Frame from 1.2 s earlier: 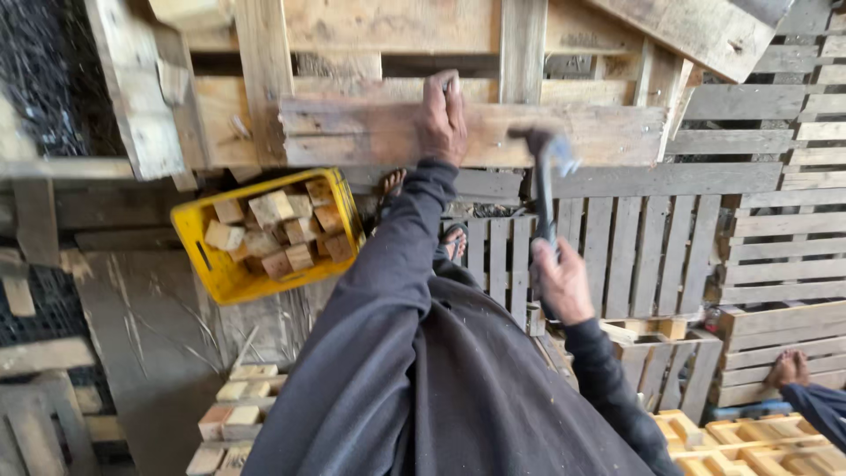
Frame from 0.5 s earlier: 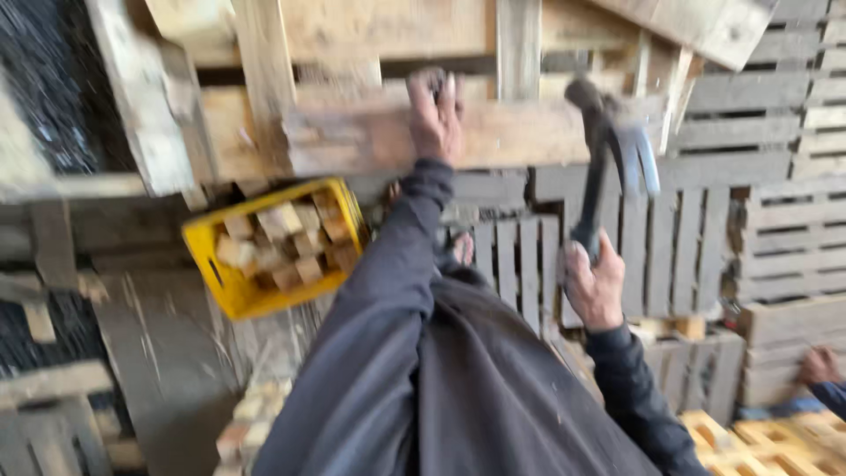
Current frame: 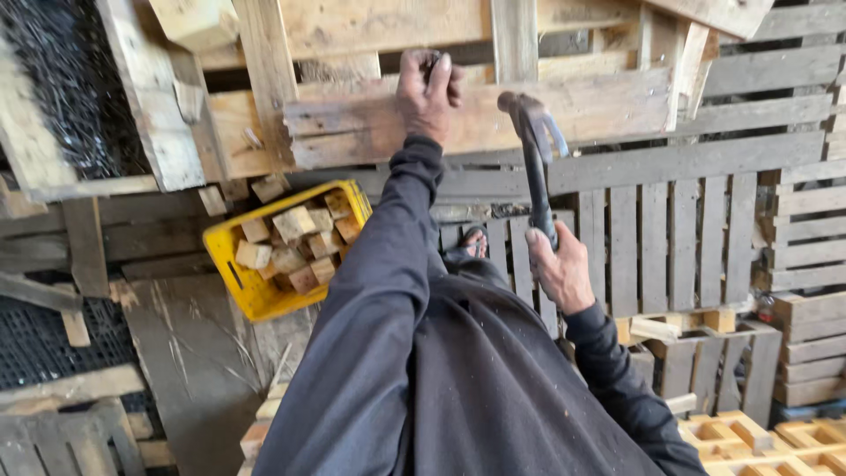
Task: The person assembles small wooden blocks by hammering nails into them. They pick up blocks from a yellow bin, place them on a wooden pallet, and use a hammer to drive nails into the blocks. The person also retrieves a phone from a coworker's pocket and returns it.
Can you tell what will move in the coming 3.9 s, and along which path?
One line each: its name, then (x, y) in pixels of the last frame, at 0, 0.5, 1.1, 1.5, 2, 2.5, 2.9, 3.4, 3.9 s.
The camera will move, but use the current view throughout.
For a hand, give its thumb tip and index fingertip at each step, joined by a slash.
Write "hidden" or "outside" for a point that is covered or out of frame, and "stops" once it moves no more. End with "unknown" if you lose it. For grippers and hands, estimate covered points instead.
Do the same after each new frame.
claw hammer with black handle: (535, 180) (523, 179) (545, 191) (726, 236) (824, 251) (625, 187) (554, 165) (531, 1) (496, 6)
small bunch of nails: (430, 63) (441, 98) (458, 111) (445, 88) (425, 61) (418, 59) (423, 57) (409, 63) hidden
left hand: (442, 58)/(438, 62) (458, 88)/(458, 95) (479, 115)/(477, 106) (458, 85)/(460, 77) (430, 57)/(427, 48) (424, 57)/(419, 45) (425, 55)/(422, 37) (418, 45)/(418, 57) (316, 159)/(263, 86)
right hand: (532, 233)/(538, 243) (521, 232)/(524, 241) (522, 242)/(528, 246) (618, 252)/(588, 223) (745, 253)/(717, 235) (795, 231)/(757, 220) (533, 230)/(536, 236) (545, 82)/(569, 70) (491, 93)/(488, 78)

